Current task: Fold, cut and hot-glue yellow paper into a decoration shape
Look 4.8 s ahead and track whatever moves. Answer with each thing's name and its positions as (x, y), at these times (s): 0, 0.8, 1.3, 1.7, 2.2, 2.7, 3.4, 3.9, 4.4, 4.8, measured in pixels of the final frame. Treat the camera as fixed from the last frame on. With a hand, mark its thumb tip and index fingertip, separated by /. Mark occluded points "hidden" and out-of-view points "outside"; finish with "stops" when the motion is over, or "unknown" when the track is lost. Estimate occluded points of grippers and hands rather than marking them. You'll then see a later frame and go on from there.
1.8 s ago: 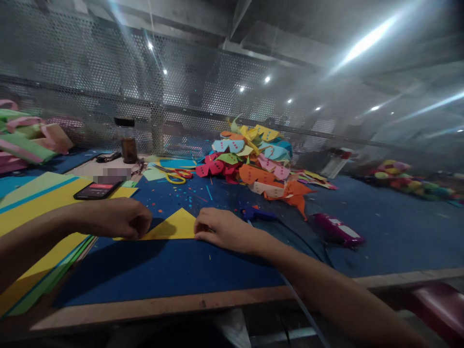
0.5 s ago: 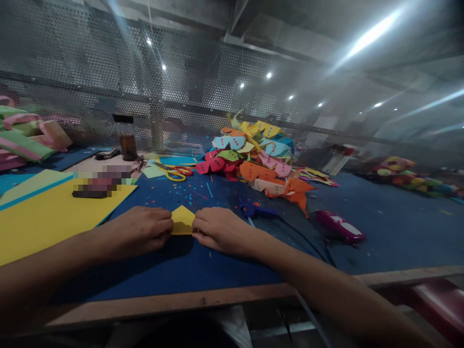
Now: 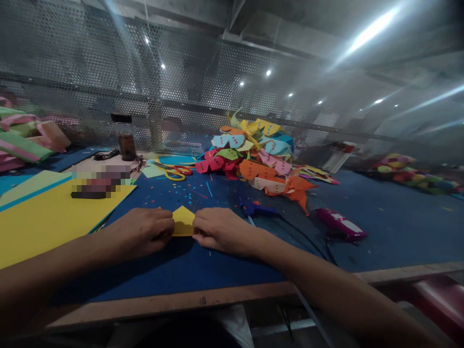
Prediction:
left hand: (163, 231)/(165, 239) (167, 227)/(163, 233) (166, 226)/(166, 233) (164, 225)/(166, 234) (165, 227)/(174, 237) (169, 228)/(184, 237) (164, 229)/(174, 240) (158, 229)/(166, 238) (156, 229)/(162, 235) (150, 228)/(157, 235)
right hand: (195, 234)/(198, 236) (193, 231)/(195, 231) (195, 231)/(196, 231) (197, 233)/(194, 232) (195, 233)/(188, 232) (197, 235)/(187, 234) (196, 231)/(193, 234) (205, 230)/(199, 234) (212, 229)/(205, 233) (216, 229)/(212, 233)

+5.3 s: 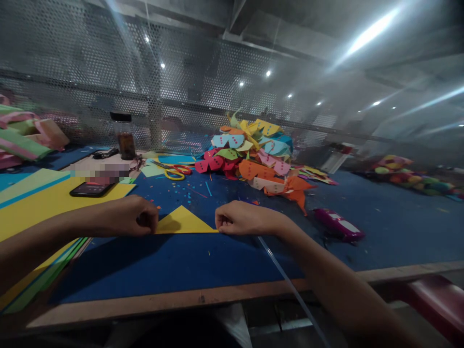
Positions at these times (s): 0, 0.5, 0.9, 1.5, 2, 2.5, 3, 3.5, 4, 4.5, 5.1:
yellow folded paper: (183, 222) (183, 222) (182, 222) (182, 223) (179, 223) (190, 197) (184, 198) (187, 195) (196, 230) (188, 205) (183, 206)
left hand: (146, 227)/(152, 235) (137, 228)/(143, 236) (129, 226)/(135, 235) (141, 231)/(139, 232) (137, 230)/(140, 233) (162, 193)/(158, 200) (199, 204)/(196, 213) (188, 198)/(183, 206) (194, 224)/(179, 229) (184, 203)/(180, 206) (183, 204)/(179, 205)
right hand: (226, 228)/(221, 232) (236, 227)/(233, 232) (239, 227)/(236, 232) (239, 226)/(236, 232) (193, 233)/(194, 231) (206, 201)/(205, 205) (200, 205)/(202, 211) (208, 191)/(208, 195) (195, 201)/(199, 209) (210, 192)/(207, 196) (191, 215)/(195, 212)

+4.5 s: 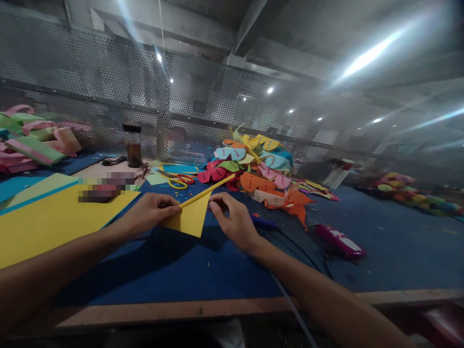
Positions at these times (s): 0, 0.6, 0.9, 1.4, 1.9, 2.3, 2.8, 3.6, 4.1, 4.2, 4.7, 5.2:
left hand: (186, 211)/(182, 214) (186, 213)/(181, 214) (185, 207)/(179, 209) (192, 212)/(185, 212) (195, 217)/(187, 218) (197, 218)/(188, 217) (196, 224)/(193, 223) (198, 225)/(188, 227) (194, 222)/(184, 223) (193, 221)/(184, 222) (191, 218)/(181, 219) (196, 221)/(184, 222)
right hand: (211, 202)/(209, 206) (193, 224)/(196, 221) (194, 216)/(211, 207) (193, 217)/(195, 212) (193, 218)/(196, 215) (194, 218)/(196, 215) (192, 223)/(193, 222) (187, 232)/(189, 227) (188, 227)/(189, 225) (188, 227)/(189, 225) (195, 212)/(198, 230) (185, 226)/(191, 239)

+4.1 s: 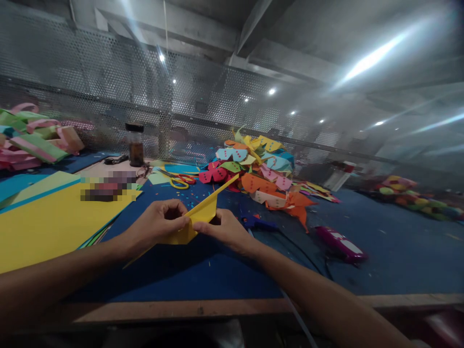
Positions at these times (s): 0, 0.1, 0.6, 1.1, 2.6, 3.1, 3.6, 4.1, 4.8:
right hand: (190, 228)/(190, 225) (190, 227)/(190, 225) (196, 212)/(200, 231) (186, 226)/(193, 239) (193, 217)/(198, 238) (190, 223)/(195, 238) (192, 216)/(199, 242) (204, 205)/(201, 241) (184, 241)/(191, 238)

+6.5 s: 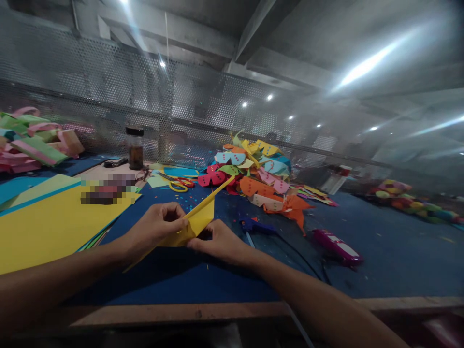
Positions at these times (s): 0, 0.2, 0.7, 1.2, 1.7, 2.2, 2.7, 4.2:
yellow folded paper: (195, 218) (194, 217) (191, 216) (162, 198) (154, 192) (156, 193) stops
scissors with yellow and red handles: (179, 183) (179, 183) (179, 183) (179, 183) (179, 183) (179, 183) (187, 174) (200, 225)
left hand: (193, 221)/(182, 225) (192, 220)/(182, 224) (190, 217)/(179, 221) (164, 200)/(154, 203) (155, 194)/(147, 197) (154, 194)/(147, 196) (155, 194)/(151, 198) (158, 194)/(149, 199)
right hand: (183, 247)/(185, 246) (185, 232)/(191, 249) (201, 206)/(201, 232) (211, 190)/(211, 200) (179, 180)/(182, 179) (179, 184)/(183, 182) (190, 178)/(194, 176) (205, 244)/(212, 238)

